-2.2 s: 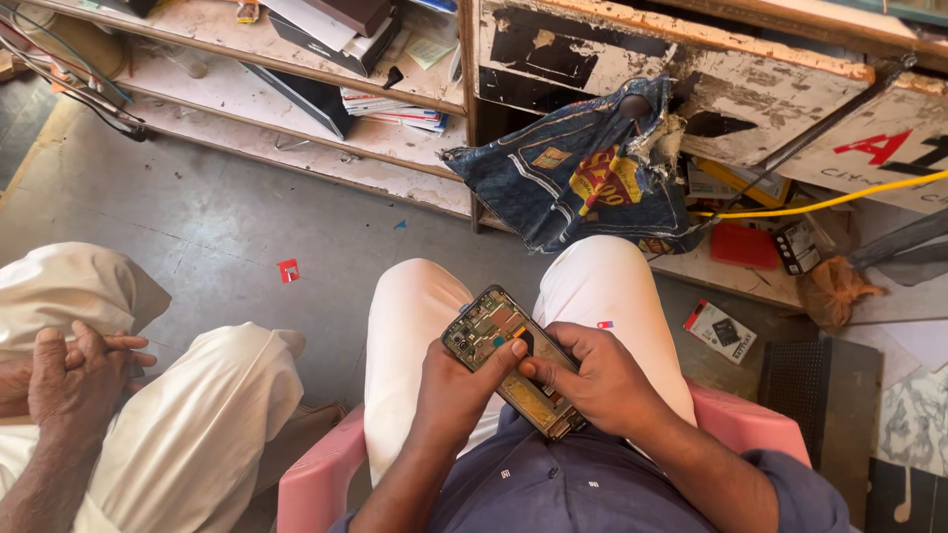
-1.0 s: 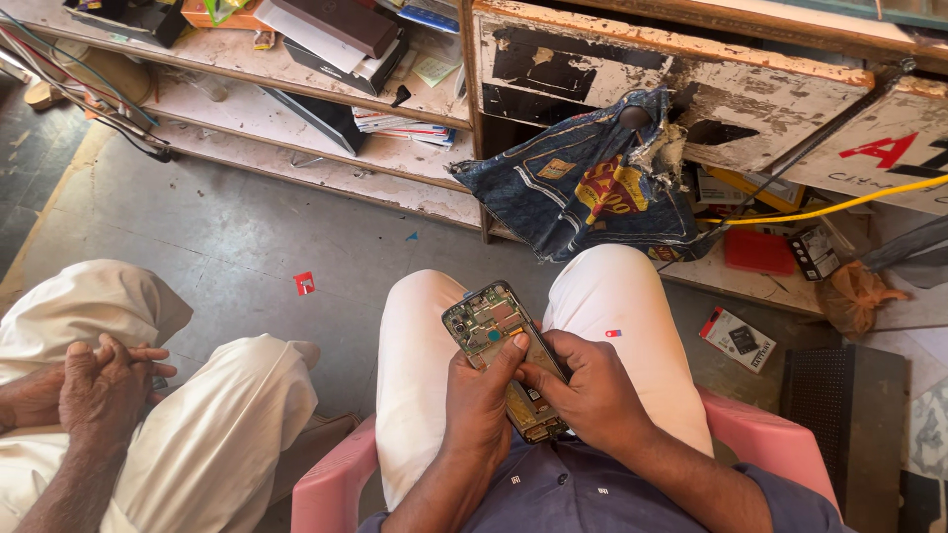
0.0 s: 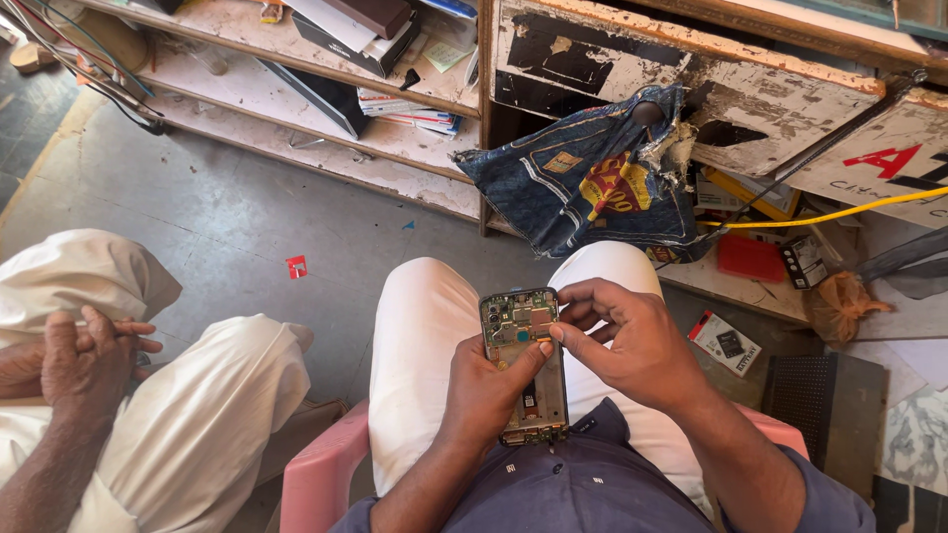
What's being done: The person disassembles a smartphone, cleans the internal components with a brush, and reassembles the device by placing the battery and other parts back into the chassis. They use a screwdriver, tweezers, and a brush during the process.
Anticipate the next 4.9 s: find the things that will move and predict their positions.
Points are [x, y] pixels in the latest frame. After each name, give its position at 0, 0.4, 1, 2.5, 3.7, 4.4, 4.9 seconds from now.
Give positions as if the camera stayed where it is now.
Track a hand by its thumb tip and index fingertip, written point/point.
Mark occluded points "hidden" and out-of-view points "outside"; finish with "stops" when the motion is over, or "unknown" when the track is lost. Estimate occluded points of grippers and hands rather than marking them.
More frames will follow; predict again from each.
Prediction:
opened smartphone chassis: [526, 367] [532, 386] [538, 379] [538, 379] [501, 331] [493, 334] [506, 343]
left hand: [546, 346]/[550, 337] [556, 366]/[553, 351] [554, 362]/[550, 351] [557, 358]/[553, 345] [519, 313]/[520, 298] [512, 316]/[511, 301] [524, 323]/[523, 306]
right hand: [557, 330]/[559, 300] [561, 353]/[559, 279] [564, 354]/[527, 289] [701, 244]/[693, 249] outside outside unknown

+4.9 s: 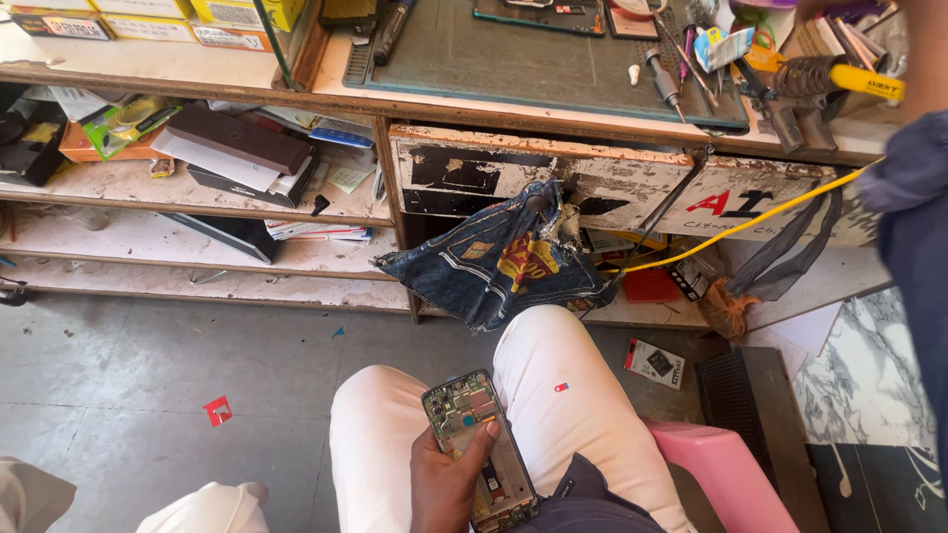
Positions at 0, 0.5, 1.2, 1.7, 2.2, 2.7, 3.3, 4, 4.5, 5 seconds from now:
opened smartphone chassis: [481, 450] [522, 441] [601, 154] outside outside outside outside outside outside outside
purple toothbrush: [765, 56] outside [779, 157] [767, 88] [717, 112] [726, 111] [764, 83] [716, 35] [712, 40] [698, 25]
left hand: [493, 426]/[487, 409] [533, 412]/[527, 400] [648, 154]/[627, 127] outside outside outside outside outside outside outside

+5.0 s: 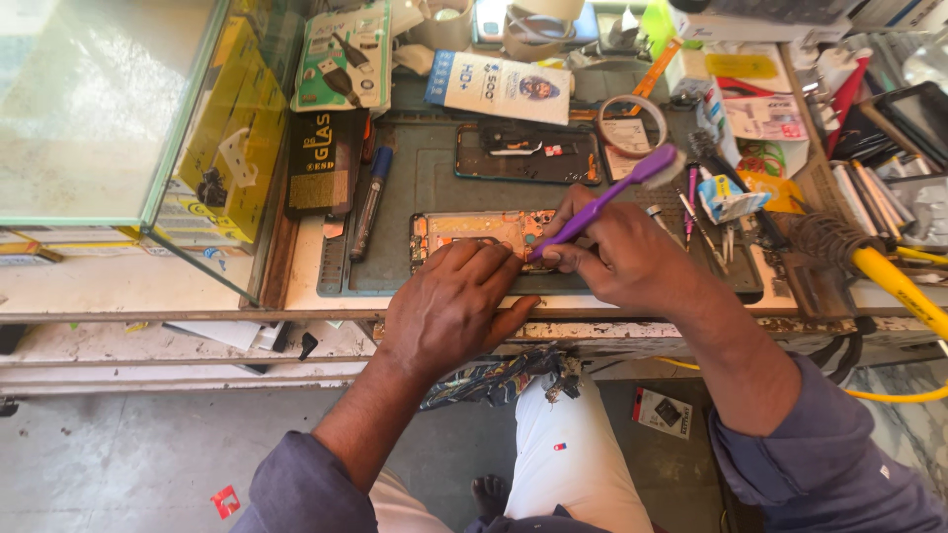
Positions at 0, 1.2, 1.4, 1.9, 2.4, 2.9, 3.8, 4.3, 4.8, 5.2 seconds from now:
opened smartphone chassis: [489, 243] [496, 245] [497, 245] [499, 249] stops
purple toothbrush: [604, 201] [618, 211] [619, 210] [619, 213] [617, 208] [618, 211] [638, 212] [635, 221] [632, 237] [627, 228]
left hand: [531, 303]/[515, 258] [540, 304]/[522, 260] [541, 302]/[522, 259] [544, 307]/[527, 262] [544, 308]/[528, 262] stops
right hand: [552, 252]/[558, 240] [567, 252]/[572, 237] [565, 254]/[573, 236] [567, 254]/[576, 240] [562, 257]/[570, 245] [563, 258]/[572, 246] [576, 248]/[583, 235] [574, 255]/[577, 243] [573, 263]/[579, 244] [566, 266]/[576, 248]

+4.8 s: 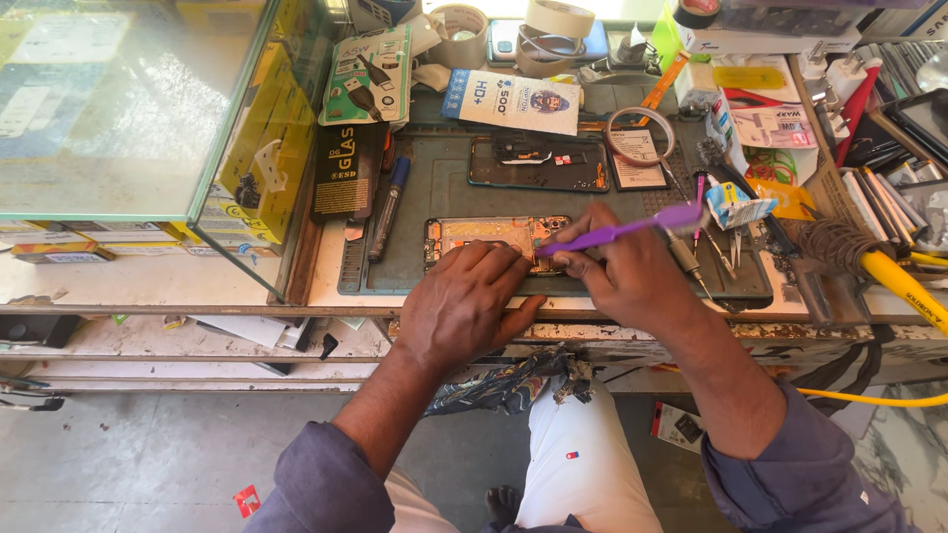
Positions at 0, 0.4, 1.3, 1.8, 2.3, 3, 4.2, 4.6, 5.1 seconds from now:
opened smartphone chassis: [499, 247] [499, 243] [501, 252] [500, 253] [493, 264] [489, 264] [492, 250] [490, 246] [502, 217]
purple toothbrush: [619, 231] [613, 221] [576, 227] [666, 201] [718, 197] [716, 184] [699, 192] stops
left hand: [539, 303]/[524, 260] [540, 300]/[525, 259] [540, 308]/[527, 263] [535, 308]/[520, 263] [528, 318]/[517, 275] [504, 295]/[502, 276] [473, 278]/[496, 219] [481, 269]/[495, 214] [509, 204]/[503, 181]
right hand: [564, 256]/[570, 238] [557, 258]/[566, 241] [548, 264]/[554, 237] [619, 230]/[627, 209] [690, 244]/[721, 193] [697, 198]/[724, 177] [558, 476]/[577, 472] [557, 478]/[578, 475] [568, 444]/[557, 437]

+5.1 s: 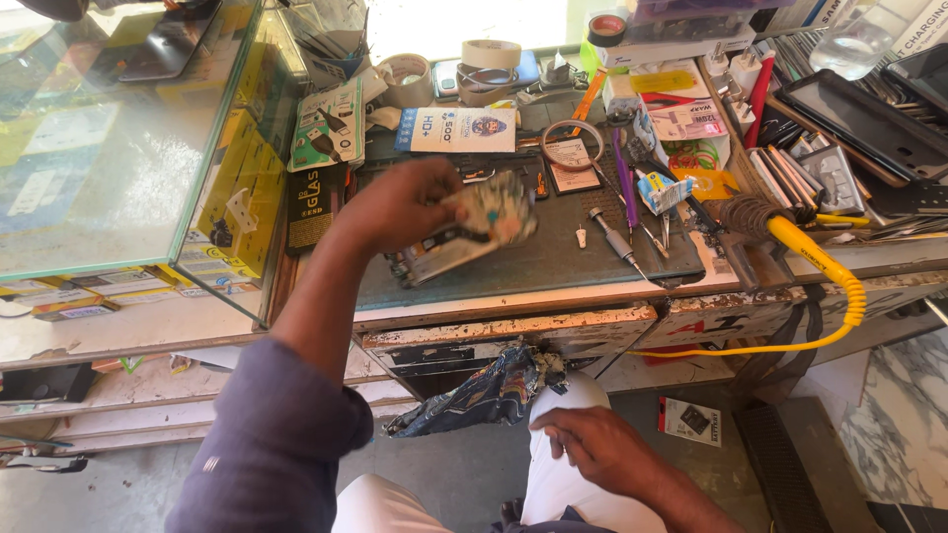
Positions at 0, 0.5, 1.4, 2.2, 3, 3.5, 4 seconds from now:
opened smartphone chassis: [459, 230] [437, 444] [463, 487] [454, 467] [458, 467] [456, 470] [449, 466]
thin red tape roll: [572, 145] [572, 145] [561, 105] [565, 101] [596, 94] [616, 157] [549, 141]
phone battery with white label: [572, 166] [572, 166] [572, 166] [554, 161] [624, 128] [657, 151] [699, 66]
left hand: [463, 217]/[457, 198] [420, 430]/[425, 403] [441, 477]/[478, 432] [398, 434]/[458, 403] [403, 437]/[455, 402] [402, 441]/[455, 407] [394, 434]/[451, 401]
right hand: [553, 433]/[543, 428] [590, 191]/[595, 187] [568, 115]/[574, 113] [549, 160]/[588, 126] [638, 86]/[648, 82] [656, 123]/[685, 91] [750, 23]/[759, 15]

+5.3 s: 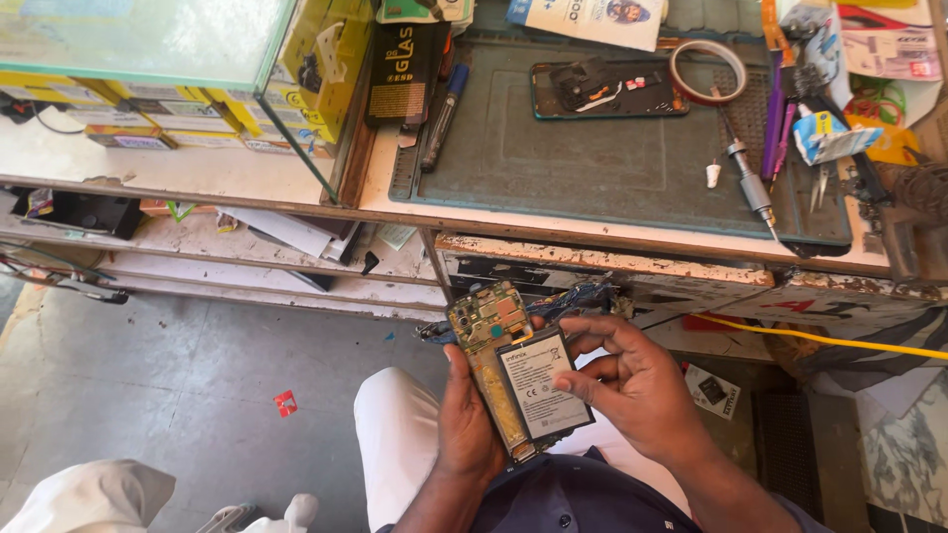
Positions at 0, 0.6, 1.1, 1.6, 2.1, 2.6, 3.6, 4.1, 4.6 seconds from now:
opened smartphone chassis: [511, 370] [510, 367] [505, 374] [515, 375] [526, 381] [528, 385] [531, 391] stops
phone battery with white label: [545, 385] [522, 390] [516, 393] [524, 399] [534, 406] [537, 412] stops
left hand: [445, 347]/[520, 319] [444, 345]/[527, 320] [441, 356]/[519, 326] [511, 363]/[510, 326] [530, 373]/[519, 332] [531, 376]/[523, 334] [533, 381]/[523, 337] [517, 378]/[513, 335] [524, 375]/[519, 336]
right hand: [561, 383]/[565, 327] [537, 385]/[542, 335] [521, 396]/[537, 342] [542, 366]/[556, 327] [554, 357]/[545, 338] [547, 360]/[549, 348] [545, 363]/[545, 348] [553, 362]/[537, 346] [547, 372]/[537, 346]

